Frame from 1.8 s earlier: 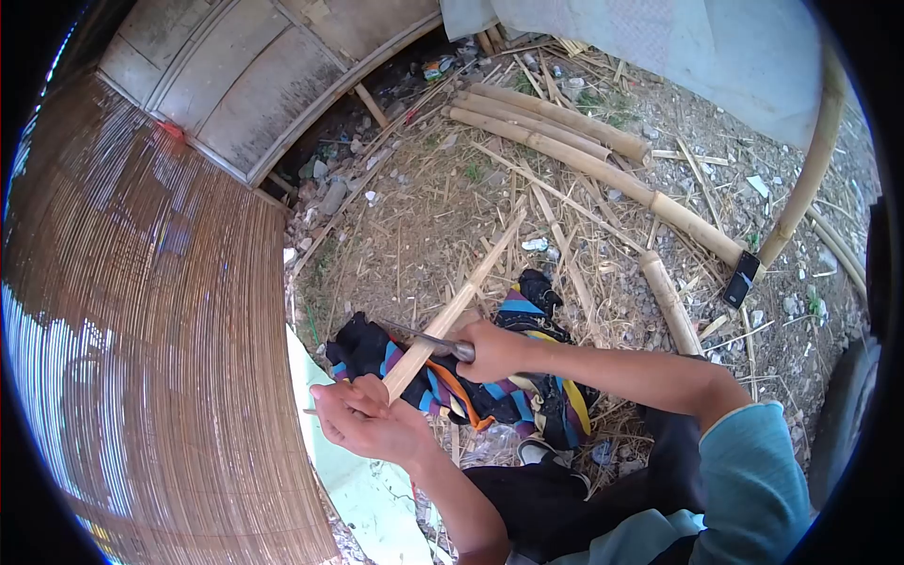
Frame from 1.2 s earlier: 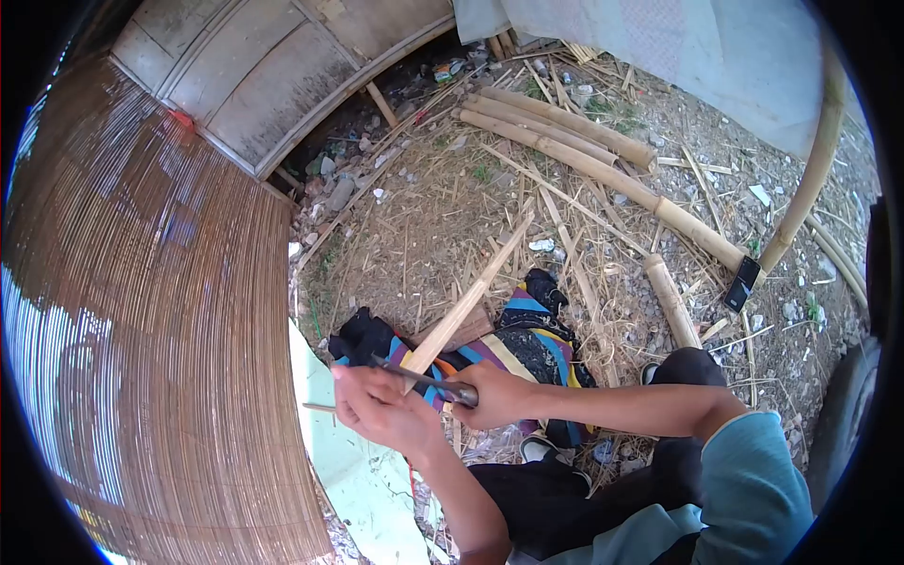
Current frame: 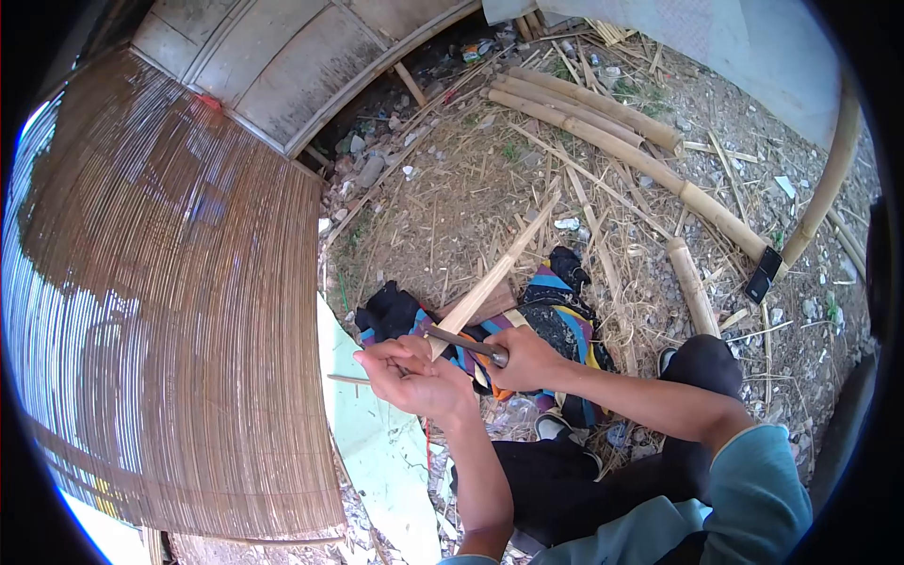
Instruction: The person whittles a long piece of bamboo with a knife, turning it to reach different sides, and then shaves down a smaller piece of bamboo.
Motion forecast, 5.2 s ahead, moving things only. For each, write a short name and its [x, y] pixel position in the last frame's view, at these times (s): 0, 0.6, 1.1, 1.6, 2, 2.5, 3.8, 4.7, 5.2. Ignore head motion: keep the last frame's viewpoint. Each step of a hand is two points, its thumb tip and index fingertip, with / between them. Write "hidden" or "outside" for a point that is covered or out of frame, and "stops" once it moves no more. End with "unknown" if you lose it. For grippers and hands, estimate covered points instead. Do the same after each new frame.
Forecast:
long flat bamboo strip: [496, 275] [511, 262] [513, 269] [521, 266] [515, 270] [501, 281] [507, 275] [524, 271] [515, 273]
knife with dark blade and metal handle: [480, 347] [494, 349] [495, 330] [489, 365] [494, 359] [507, 375] [499, 317] [519, 334] [504, 334]
left hand: [350, 359]/[403, 363] [362, 376]/[367, 297] [367, 349]/[366, 289] [367, 378]/[368, 291] [380, 389]/[378, 295] [389, 405]/[380, 303] [345, 386]/[417, 359] [383, 406]/[459, 382] [356, 401]/[426, 383]
right hand: [489, 363]/[490, 357] [513, 382]/[515, 349] [516, 353]/[520, 349] [509, 381]/[516, 357] [519, 376]/[515, 357] [512, 381]/[518, 372] [512, 328]/[519, 338] [531, 345]/[539, 345] [515, 342]/[529, 334]

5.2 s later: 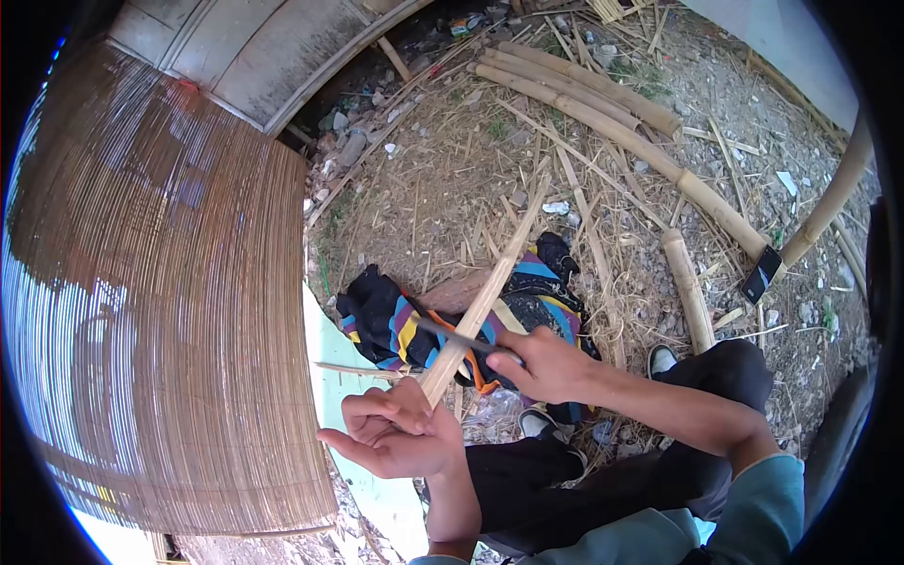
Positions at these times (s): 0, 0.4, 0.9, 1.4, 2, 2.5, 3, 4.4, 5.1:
knife with dark blade and metal handle: [480, 346] [487, 328] [489, 351] [488, 337] [493, 335] [495, 334] [499, 342] [521, 307] [499, 309]
left hand: [313, 435]/[385, 420] [321, 433]/[393, 422] [327, 439]/[399, 417] [330, 434]/[403, 422] [349, 468]/[430, 428] [336, 467]/[422, 430] [336, 459]/[419, 433] [377, 497]/[438, 436] [314, 459]/[383, 431]
right hand: [492, 358]/[509, 346] [491, 343]/[508, 330] [492, 356]/[502, 348] [499, 358]/[507, 346] [502, 358]/[514, 349] [497, 343]/[514, 338] [509, 352]/[523, 348] [515, 299]/[523, 312] [492, 312]/[511, 313]

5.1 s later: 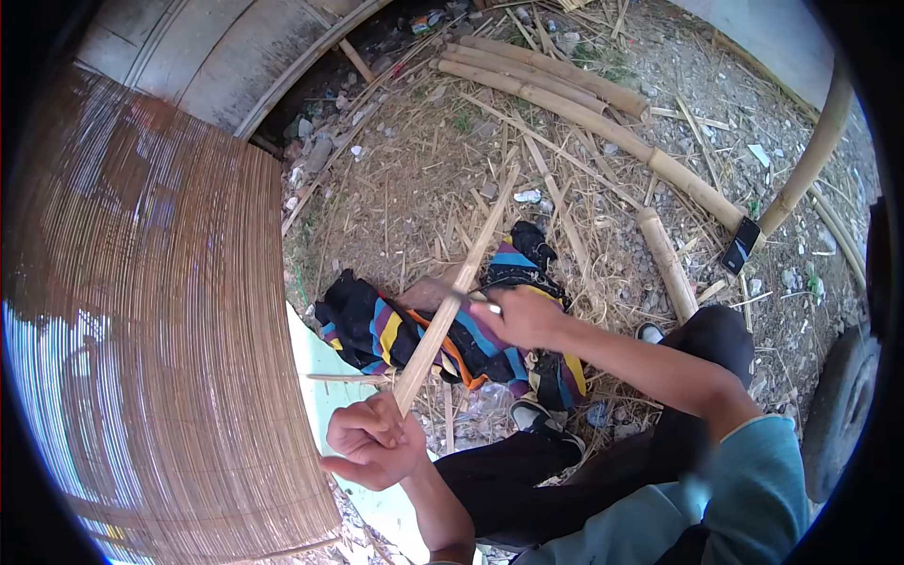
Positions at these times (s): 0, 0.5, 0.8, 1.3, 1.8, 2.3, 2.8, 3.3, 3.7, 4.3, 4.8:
long flat bamboo strip: [459, 287] [458, 287] [456, 287] [434, 266] [418, 277] [413, 277] [409, 288] [405, 292] [405, 284] stops
knife with dark blade and metal handle: [480, 301] [464, 321] [458, 333] [589, 344] [486, 320] [471, 290] [425, 343] [421, 331] [515, 279] [463, 277] [467, 278]
left hand: [308, 475]/[375, 439] [297, 472]/[367, 444] [296, 455]/[363, 432] [264, 420]/[322, 408] [264, 404]/[312, 403] [273, 399]/[322, 405] [265, 392]/[301, 400] [264, 386]/[301, 397] [267, 383]/[306, 392] [264, 384]/[300, 389] [279, 379]/[325, 390]
right hand: [474, 304]/[493, 304] [464, 327]/[480, 314] [465, 339]/[478, 331] [571, 306]/[576, 335] [481, 313]/[483, 323] [469, 288]/[472, 289] [433, 345]/[446, 332] [424, 338]/[443, 325] [504, 271]/[516, 282] [463, 287]/[475, 275] [472, 289]/[477, 273]

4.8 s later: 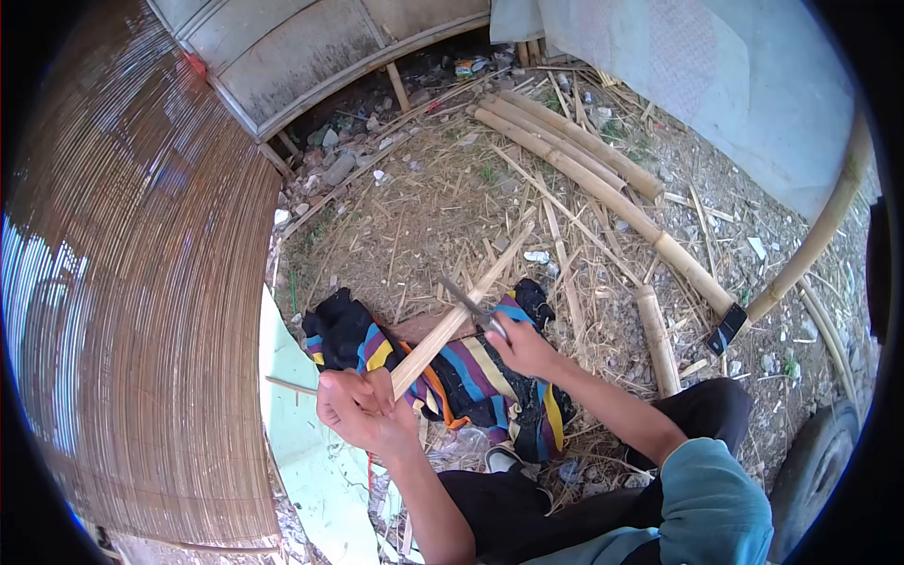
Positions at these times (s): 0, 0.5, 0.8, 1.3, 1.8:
long flat bamboo strip: [463, 308] [445, 313] [423, 321] [419, 331] [434, 324]
knife with dark blade and metal handle: [486, 319] [490, 314] [523, 305] [558, 315] [585, 282]
left hand: [312, 377]/[356, 398] [319, 375]/[356, 403] [284, 372]/[324, 391] [337, 338]/[348, 351] [361, 374]/[368, 365]
right hand: [490, 330]/[495, 317] [488, 327]/[491, 315] [516, 311]/[529, 309] [560, 322]/[574, 317] [587, 291]/[591, 295]

